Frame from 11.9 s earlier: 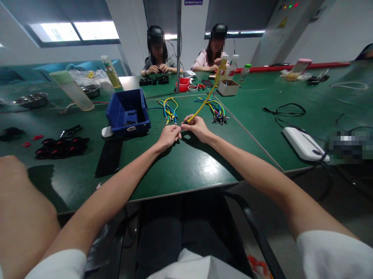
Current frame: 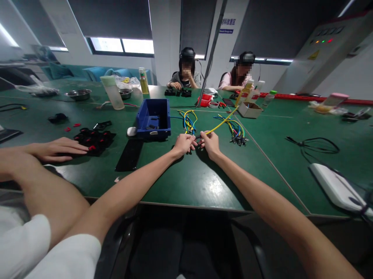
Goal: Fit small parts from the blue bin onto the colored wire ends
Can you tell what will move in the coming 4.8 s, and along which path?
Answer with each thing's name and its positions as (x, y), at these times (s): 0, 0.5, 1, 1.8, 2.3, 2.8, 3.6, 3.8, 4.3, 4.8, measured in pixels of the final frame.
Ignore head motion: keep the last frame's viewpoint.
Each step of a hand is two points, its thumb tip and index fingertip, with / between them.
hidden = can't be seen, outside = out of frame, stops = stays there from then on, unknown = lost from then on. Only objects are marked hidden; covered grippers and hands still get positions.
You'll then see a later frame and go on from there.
yellow-green wire: (224, 121) (232, 129) (224, 131) (224, 123) (226, 117) (232, 115) (240, 112) (241, 114) (240, 119) (240, 121)
small black sleeve: (198, 138) (201, 137) (201, 137) (202, 139) (213, 135) hidden hidden hidden hidden hidden
left hand: (195, 137)/(196, 143) (200, 142)/(199, 138) (197, 139)/(199, 138) (200, 142)/(201, 141) (196, 140)/(201, 138) (166, 121)/(167, 120) (164, 126)/(161, 128) (164, 126)/(162, 127) (163, 123)/(162, 121) (162, 119)/(165, 115)
right hand: (200, 131)/(203, 134) (204, 132)/(207, 134) (204, 133)/(207, 130) (200, 134)/(203, 129) (211, 132)/(216, 125) unknown

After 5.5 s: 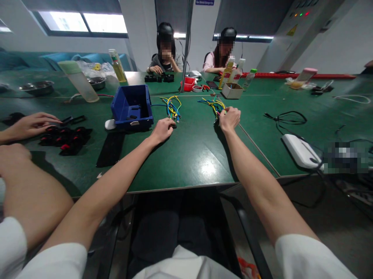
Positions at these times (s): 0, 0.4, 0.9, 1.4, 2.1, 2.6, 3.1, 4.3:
yellow-green wire: hidden hidden hidden (179, 103) (184, 98) (200, 93) (203, 94) (196, 103)
right hand: (225, 111)/(225, 110) (216, 110)/(215, 109) (200, 115)/(201, 115) (183, 110)/(187, 115) (183, 105)/(184, 110) (189, 105)/(187, 111) (189, 113)/(189, 118) (183, 115)/(185, 119)

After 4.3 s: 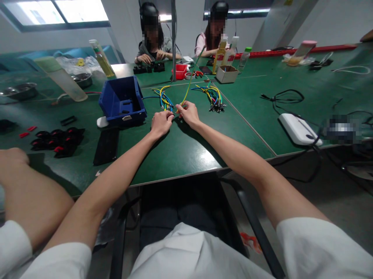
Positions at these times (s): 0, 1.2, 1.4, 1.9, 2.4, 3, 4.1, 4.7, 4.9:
yellow-green wire: (188, 90) (190, 88) (193, 83) (193, 88) (197, 90) (200, 93) (201, 96) stops

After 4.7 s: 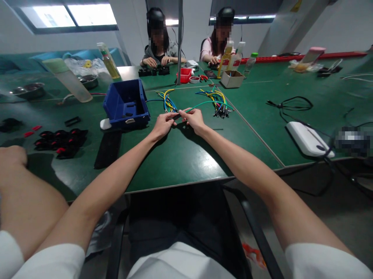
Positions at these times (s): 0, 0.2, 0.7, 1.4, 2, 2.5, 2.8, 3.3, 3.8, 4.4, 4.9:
yellow-green wire: (205, 103) (205, 103) (205, 105) (206, 106) (206, 104) (204, 103) (205, 101) (206, 100) (200, 98) (203, 92) (205, 91)

